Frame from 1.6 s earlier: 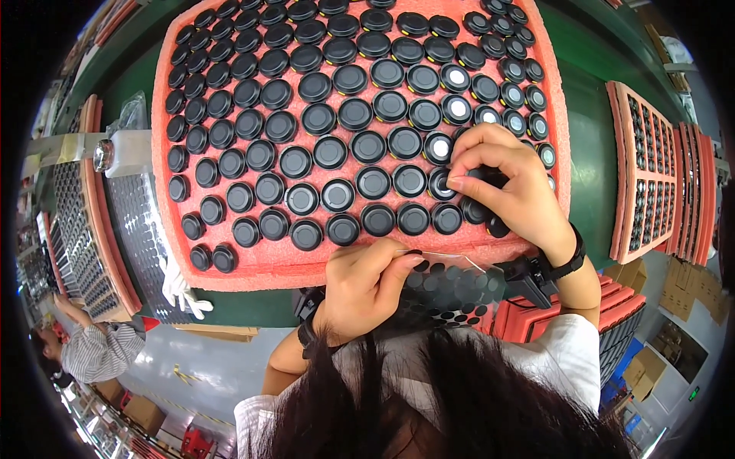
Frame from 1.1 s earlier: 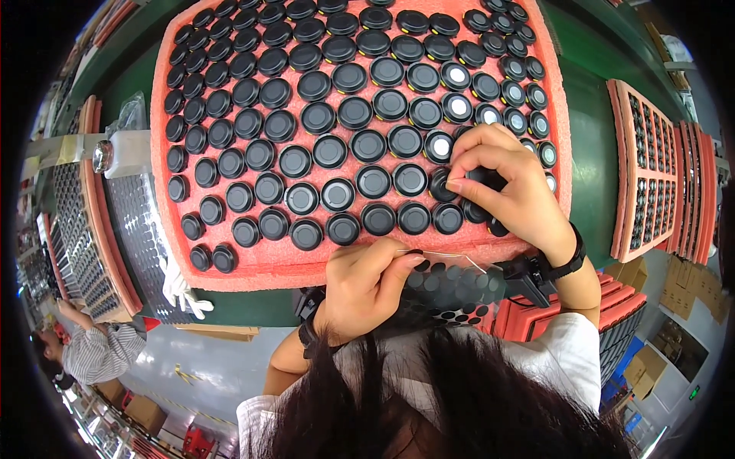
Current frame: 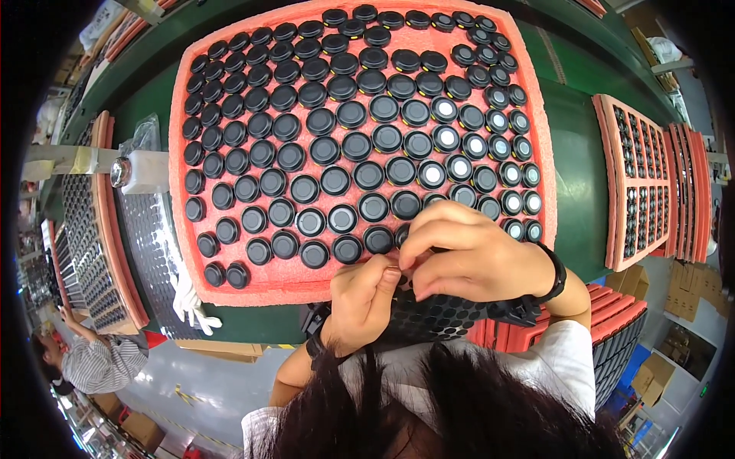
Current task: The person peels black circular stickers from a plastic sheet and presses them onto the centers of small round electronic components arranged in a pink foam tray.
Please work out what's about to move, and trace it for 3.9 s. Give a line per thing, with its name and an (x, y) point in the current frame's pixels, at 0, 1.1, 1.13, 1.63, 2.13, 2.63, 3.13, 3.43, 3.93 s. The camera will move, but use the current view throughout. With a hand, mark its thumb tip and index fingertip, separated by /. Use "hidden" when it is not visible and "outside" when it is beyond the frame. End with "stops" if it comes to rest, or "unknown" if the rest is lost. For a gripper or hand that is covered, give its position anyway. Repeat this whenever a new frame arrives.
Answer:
clear plastic sheet of black stickers: (436, 310) (443, 308) (443, 307) (442, 307) (441, 306) (421, 299) (420, 307) (420, 308) (422, 312)
black round sticker: (407, 274) (474, 145) stops
right hand: (423, 280)/(428, 269) (485, 148)/(485, 142) (484, 148)/(485, 143) (481, 151)/(482, 140) (490, 198)/(496, 155) (444, 278)/(435, 253) (419, 282)/(420, 265) (418, 278)/(422, 267) (418, 278)/(416, 258)

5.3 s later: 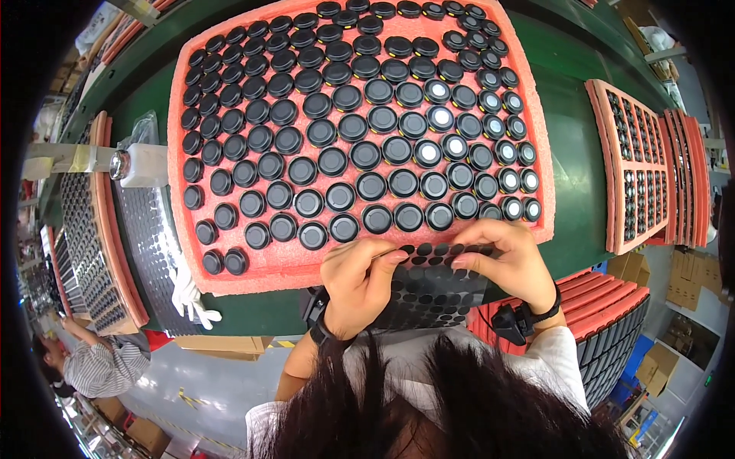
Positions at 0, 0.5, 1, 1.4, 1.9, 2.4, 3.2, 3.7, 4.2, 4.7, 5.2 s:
black round sticker: hidden hidden hidden (484, 250) (483, 254) (482, 114) (440, 94) stops
black round sticker: hidden hidden hidden hidden hidden hidden hidden hidden hidden (424, 252) (448, 217)
left hand: (400, 251)/(396, 251) (403, 251)/(398, 251) (403, 250)/(398, 250) (400, 253)/(395, 253) (398, 253)/(394, 253) (400, 255)/(392, 257) (408, 264)/(395, 262) (406, 263)/(393, 262) (404, 259)/(396, 258) stops
right hand: (456, 259)/(458, 251) (473, 252)/(469, 245) (481, 251)/(493, 234) (484, 251)/(497, 242) (487, 256)/(495, 252) (484, 125)/(489, 123) (446, 92)/(446, 87) (445, 95)/(446, 92) (460, 110)/(461, 90) (432, 255)/(431, 238) (450, 213)/(453, 197)

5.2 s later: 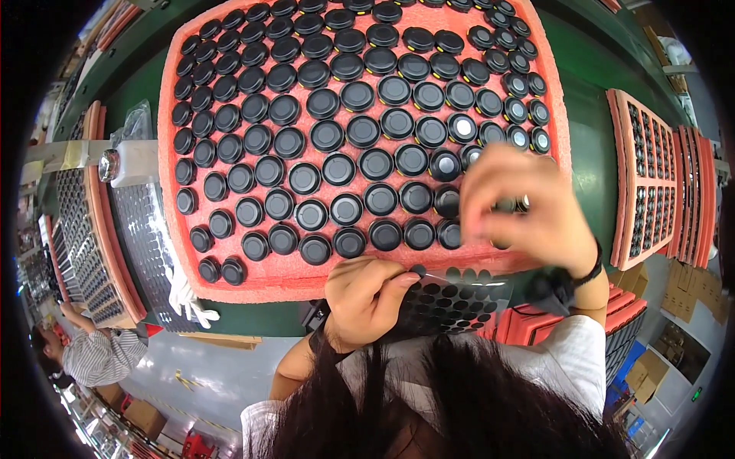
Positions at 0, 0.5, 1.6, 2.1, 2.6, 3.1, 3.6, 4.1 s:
black round sticker: (469, 239) hidden (465, 127) stops
black round sticker: hidden hidden hidden (454, 272) (458, 282) (477, 194) (448, 164) (447, 165)

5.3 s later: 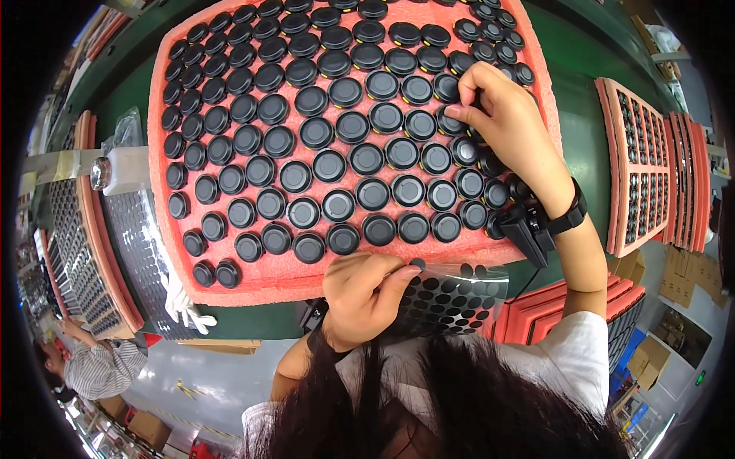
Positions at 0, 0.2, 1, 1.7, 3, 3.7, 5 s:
clear plastic sheet of black stickers: (448, 298) (448, 300) (436, 302) (449, 302) (449, 302) (435, 311) (446, 300)
black round sticker: hidden hidden (411, 261) (476, 141) (462, 153) stops
black round sticker: hidden hidden hidden hidden hidden (400, 268) (522, 211)
left hand: (413, 264)/(402, 268) (414, 263)/(402, 266) (398, 259)/(395, 263) (397, 260)/(398, 267) (397, 262)/(396, 265) (394, 253)/(395, 261) (399, 254)/(402, 260)
right hand: (452, 100)/(466, 96) (464, 108)/(477, 95) (424, 265)/(426, 246) (484, 148)/(486, 141) (472, 156)/(474, 141) (409, 274)/(413, 256) (531, 219)/(537, 215)

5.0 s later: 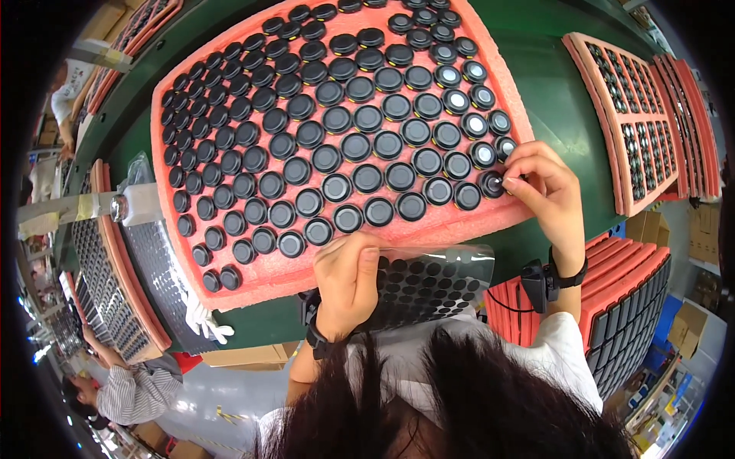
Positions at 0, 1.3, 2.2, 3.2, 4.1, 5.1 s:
right hand: (508, 188)/(513, 182) (498, 189)/(506, 178) (498, 199)/(495, 173) (502, 201)/(499, 168) (499, 200)/(506, 178) (503, 184)/(505, 169)

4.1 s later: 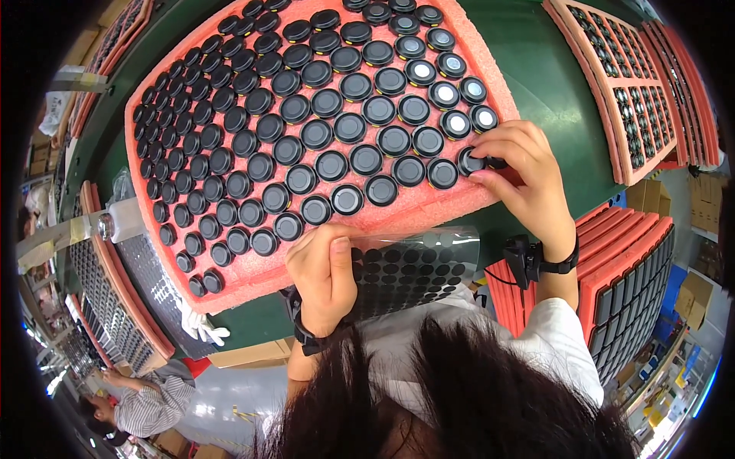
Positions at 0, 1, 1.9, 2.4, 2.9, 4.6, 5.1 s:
right hand: (481, 177)/(485, 154) (483, 159)/(483, 144) (491, 160)/(493, 156) stops

